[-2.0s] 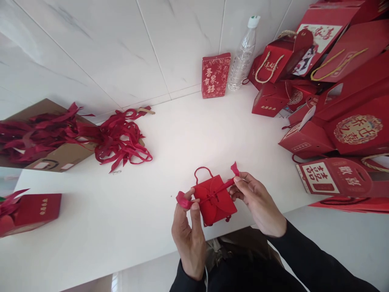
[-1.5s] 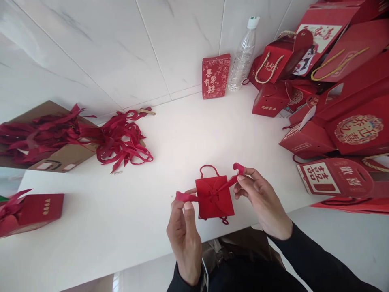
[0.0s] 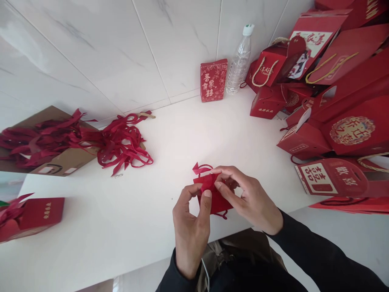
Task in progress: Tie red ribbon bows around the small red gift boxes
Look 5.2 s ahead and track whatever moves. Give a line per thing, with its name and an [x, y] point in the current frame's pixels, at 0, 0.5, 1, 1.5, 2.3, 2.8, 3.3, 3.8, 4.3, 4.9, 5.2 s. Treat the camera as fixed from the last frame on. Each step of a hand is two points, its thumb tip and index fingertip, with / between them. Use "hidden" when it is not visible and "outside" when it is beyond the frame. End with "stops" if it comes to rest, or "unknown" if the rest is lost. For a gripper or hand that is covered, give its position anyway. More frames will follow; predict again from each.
red satin ribbon: [207, 180] [201, 184] [201, 184] [207, 184] [208, 182] [208, 185] [209, 185] [213, 186] [218, 189] [216, 194] [214, 195]
left hand: [207, 189]/[207, 190] [183, 189]/[179, 192] [200, 190]/[195, 179] [206, 195]/[208, 178] [209, 186]/[212, 184] [205, 185]/[210, 183] [215, 191]/[221, 195] [206, 184]/[215, 179] [216, 199]/[221, 184] [203, 194]/[208, 195] [211, 207]/[202, 182]
right hand: [218, 180]/[212, 170] [216, 179]/[216, 180] [212, 184]/[207, 187] [214, 184]/[210, 188] [217, 189]/[213, 188] [222, 188]/[220, 193] [218, 184]/[211, 184] [222, 179]/[218, 182] [229, 192]/[222, 176] [231, 193]/[235, 197] [237, 189]/[229, 189]

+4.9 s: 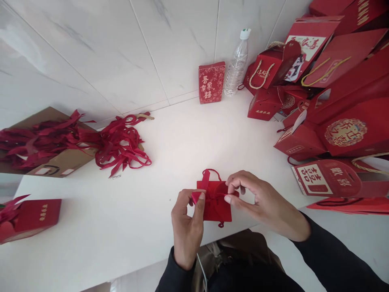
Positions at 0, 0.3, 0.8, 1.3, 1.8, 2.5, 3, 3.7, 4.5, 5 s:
small red gift box with cord handles: [214, 202] [213, 201] [216, 200] [218, 202] [215, 202] [218, 200] [218, 201] [218, 199] [222, 194] [220, 192]
red satin ribbon: [213, 195] [212, 196] [213, 196] [216, 197] [215, 200] [214, 193] [214, 190] [215, 190] [220, 189] [219, 188]
left hand: [201, 195]/[206, 196] [209, 208]/[200, 183] [199, 202]/[197, 199] [202, 204]/[194, 195] [206, 207]/[191, 187] [211, 201]/[213, 198] [211, 196]/[209, 198] [212, 192]/[211, 192] [213, 192]/[210, 195] [214, 184]/[214, 186]
right hand: [228, 194]/[233, 198] [235, 190]/[227, 190] [234, 187]/[230, 188] [233, 191]/[232, 193] [226, 200]/[221, 195] [232, 191]/[224, 191] [237, 190]/[230, 192] [229, 192]/[220, 192] [238, 186]/[235, 193] [231, 191]/[226, 192]

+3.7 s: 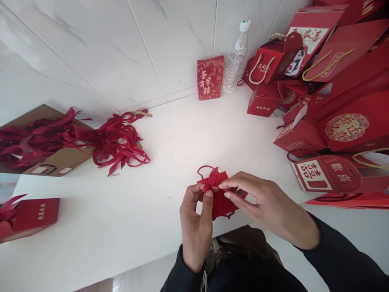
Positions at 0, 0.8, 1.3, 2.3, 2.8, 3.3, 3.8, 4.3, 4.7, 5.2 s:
small red gift box with cord handles: [218, 196] [222, 191] [219, 190] [222, 191] [223, 192] [222, 190] [221, 190] [221, 189] [219, 189] [214, 189]
red satin ribbon: [214, 187] [219, 186] [219, 185] [217, 181] [218, 182] [220, 182] [221, 181] [221, 182] [218, 183] [214, 184]
left hand: [211, 189]/[210, 190] [212, 189]/[210, 192] [213, 181]/[213, 183] [222, 182]/[227, 191] [221, 179]/[228, 183] [227, 187]/[222, 188] [222, 183]/[219, 186] [224, 185]/[219, 185] [219, 190]/[219, 178] [210, 190]/[211, 181]
right hand: [228, 189]/[220, 189] [237, 183]/[234, 190] [230, 188]/[225, 189] [226, 179]/[218, 177] [228, 185]/[226, 190] [231, 190]/[220, 183] [228, 177]/[221, 177] [227, 188]/[226, 193] [227, 186]/[214, 179] [220, 184]/[219, 189]

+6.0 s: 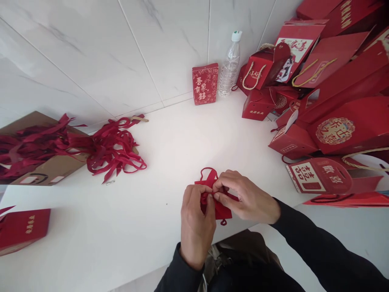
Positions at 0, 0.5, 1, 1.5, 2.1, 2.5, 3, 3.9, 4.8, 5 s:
small red gift box with cord handles: [213, 200] [214, 201] [214, 202] [213, 201] [215, 203] [215, 202] [216, 203] [214, 202] [220, 208] [218, 209]
red satin ribbon: [211, 190] [210, 194] [211, 196] [214, 201] [212, 197] [211, 196] [216, 195] [215, 194] [220, 202] [219, 204]
left hand: [206, 194]/[213, 194] [205, 198]/[203, 191] [206, 204]/[203, 194] [202, 205]/[206, 209] [204, 197]/[210, 193] [209, 213]/[203, 207] [204, 212]/[207, 219] [204, 209]/[204, 205] [220, 229]/[230, 225] [218, 230]/[214, 218]
right hand: [216, 194]/[218, 199] [216, 190]/[214, 197] [220, 188]/[220, 195] [224, 191]/[225, 197] [228, 196]/[225, 199] [226, 197]/[223, 197] [226, 189]/[224, 195] [230, 192]/[229, 186] [224, 186]/[221, 187] [225, 186]/[223, 189]

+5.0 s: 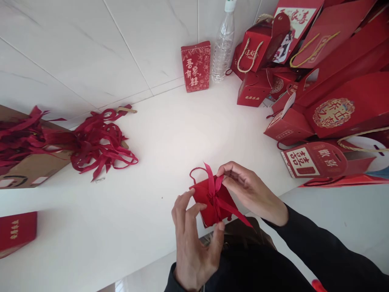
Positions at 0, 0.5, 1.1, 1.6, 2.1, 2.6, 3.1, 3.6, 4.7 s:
small red gift box with cord handles: [213, 201] [211, 198] [209, 197] [209, 199] [210, 199] [208, 198] [207, 200] stops
red satin ribbon: [215, 195] [212, 195] [210, 193] [210, 196] [210, 198] [208, 199] [205, 201] [205, 199] [205, 202]
left hand: [213, 222]/[209, 210] [189, 214]/[193, 216] [187, 208]/[190, 207] [195, 207]/[197, 224] [198, 212]/[200, 210] [199, 214]/[194, 218] [189, 212]/[189, 213] [189, 210]/[184, 205] [196, 206]/[204, 212]
right hand: [220, 177]/[218, 180] [220, 174]/[218, 180] [218, 179]/[218, 182] [218, 177]/[218, 179] [221, 177]/[221, 178] [210, 207]/[205, 209] [209, 207]/[207, 211] [215, 205]/[211, 208] [219, 202]/[214, 205]

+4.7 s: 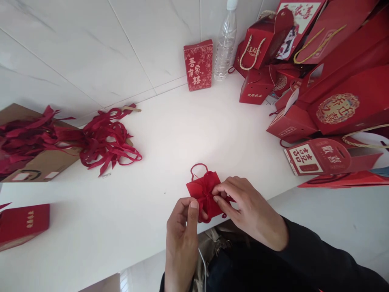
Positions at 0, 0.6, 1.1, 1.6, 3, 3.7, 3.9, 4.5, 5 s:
left hand: [197, 199]/[205, 205] [193, 201]/[189, 189] [195, 206]/[190, 194] [195, 205]/[190, 196] [200, 188]/[201, 191] [192, 182]/[192, 184] [193, 198]/[195, 200] [204, 206]/[211, 203] [212, 215]/[217, 218]
right hand: [220, 196]/[215, 199] [210, 208]/[203, 209] [213, 213]/[207, 212] [214, 214]/[209, 213] [217, 203]/[219, 210] [217, 204]/[220, 211] [218, 203]/[220, 209] [220, 202]/[219, 206] [219, 205]/[214, 206]

